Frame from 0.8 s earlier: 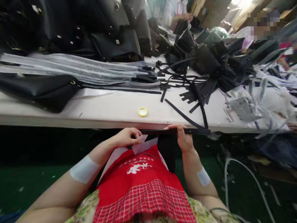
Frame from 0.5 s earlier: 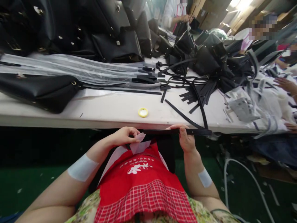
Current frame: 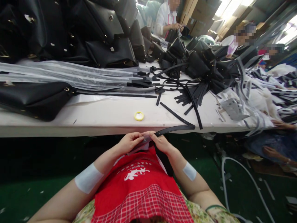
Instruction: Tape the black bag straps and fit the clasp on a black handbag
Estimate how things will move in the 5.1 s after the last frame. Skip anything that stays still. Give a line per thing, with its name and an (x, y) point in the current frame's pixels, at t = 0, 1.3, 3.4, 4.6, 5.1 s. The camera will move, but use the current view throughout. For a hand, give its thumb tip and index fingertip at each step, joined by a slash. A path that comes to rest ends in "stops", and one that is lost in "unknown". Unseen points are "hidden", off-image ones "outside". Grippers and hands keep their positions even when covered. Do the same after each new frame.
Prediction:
black bag strap: (179, 128) (153, 121) (78, 51) hidden hidden
translucent plastic sleeve: (142, 144) (142, 136) (74, 51) hidden hidden
left hand: (145, 138)/(144, 142) (144, 131)/(144, 135) (50, 53)/(46, 56) (124, 150)/(123, 156) (122, 129)/(126, 129)
right hand: (151, 133)/(144, 134) (150, 124)/(146, 120) (139, 71)/(138, 62) (130, 122)/(126, 121) (125, 145)/(125, 149)

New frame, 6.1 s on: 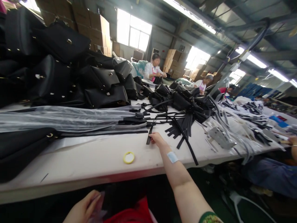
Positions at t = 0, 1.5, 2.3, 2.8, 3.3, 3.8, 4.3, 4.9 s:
black bag strap: (150, 133) (141, 153) (143, 174) (136, 182) (128, 191) (128, 189) (98, 190) (62, 121)
translucent plastic sleeve: (97, 209) (119, 205) (118, 209) (117, 213) (113, 216) (115, 214) (99, 190) (58, 121)
left hand: (103, 196)/(100, 206) (122, 202)/(120, 214) (128, 188)/(123, 203) (130, 187)/(128, 198) (128, 185)/(128, 195) (126, 190)/(131, 178) (80, 207)/(89, 196) (92, 135)/(93, 122)
right hand: (148, 137)/(148, 137) (133, 175)/(131, 175) (153, 154)/(147, 157) (154, 153)/(146, 154) (143, 162)/(134, 165) (137, 165)/(129, 170) (147, 140)/(141, 139) (147, 128)/(142, 132)

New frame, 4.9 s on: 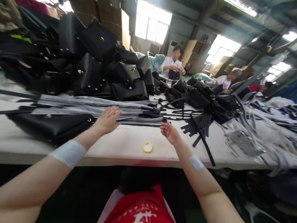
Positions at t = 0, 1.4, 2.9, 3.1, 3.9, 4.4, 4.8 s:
translucent plastic sleeve: hidden (114, 127) (143, 177) (138, 177) (139, 175) (143, 182) (143, 186)
black bag strap: (205, 142) (205, 142) (205, 142) (205, 142) (192, 139) (192, 144) (192, 144)
left hand: (120, 121)/(121, 111) (121, 127)/(121, 131) (143, 170)/(141, 171) (139, 172)/(136, 175) (143, 175)/(141, 178) (144, 182)/(144, 185) (140, 181)/(139, 188)
right hand: (167, 121)/(162, 124) (178, 170)/(173, 171) (152, 178)/(148, 172) (186, 147)/(185, 146) (187, 147)/(186, 148) (142, 195)/(138, 190) (145, 194)/(144, 195)

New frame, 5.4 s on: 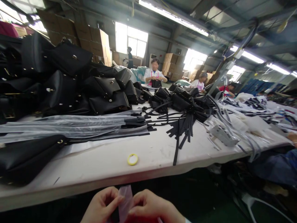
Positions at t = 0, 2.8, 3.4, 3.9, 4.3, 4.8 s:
translucent plastic sleeve: (125, 202) hidden (123, 209) (122, 211) (117, 211) (115, 209)
black bag strap: hidden (169, 111) (178, 160) (178, 164) stops
right hand: (130, 217)/(127, 217) (177, 108)/(174, 109) (191, 148)/(183, 149) (192, 151)/(184, 152) (190, 151)/(182, 152) (189, 150)/(182, 151)

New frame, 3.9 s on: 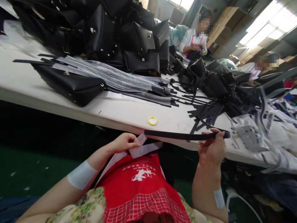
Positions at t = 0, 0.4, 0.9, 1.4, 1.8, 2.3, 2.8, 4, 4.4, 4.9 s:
translucent plastic sleeve: (141, 147) (138, 146) (137, 144) (137, 144) (137, 144) (137, 145) (140, 146) (135, 151) (136, 149) (139, 146)
black bag strap: (200, 137) (198, 137) (198, 136) (197, 136) (197, 138) (195, 136) (187, 133) (169, 134) (167, 134) (162, 131)
left hand: (141, 145)/(136, 147) (139, 144)/(135, 145) (140, 144)/(135, 145) (141, 144)/(136, 146) (141, 145)/(136, 146) (142, 145)/(138, 147) (142, 144)/(143, 148) (149, 139)/(145, 146) (150, 138)/(147, 144) (154, 133)/(153, 139)
right hand: (224, 132)/(211, 130) (221, 131)/(208, 130) (219, 131)/(208, 129) (220, 131)/(209, 130) (219, 132)/(208, 131) (213, 129)/(203, 129) (203, 124)/(195, 125) (170, 131)/(165, 128) (155, 138)/(151, 134) (163, 127)/(157, 126)

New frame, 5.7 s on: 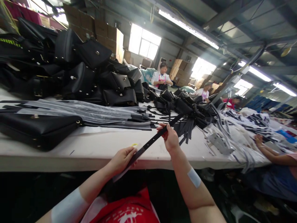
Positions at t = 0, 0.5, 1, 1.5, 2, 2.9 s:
translucent plastic sleeve: (124, 168) (120, 173) (129, 167) (134, 162) (90, 101) hidden
black bag strap: (146, 146) (139, 152) (135, 156) (134, 162) (92, 100) hidden
left hand: (138, 148)/(137, 158) (138, 149)/(137, 157) (138, 147)/(140, 151) (97, 188)/(101, 186) (69, 107)/(70, 94) unknown
right hand: (167, 124)/(160, 125) (157, 132)/(153, 132) (144, 141)/(139, 146) (180, 128)/(177, 129) (154, 109)/(151, 111) (143, 180)/(140, 183)

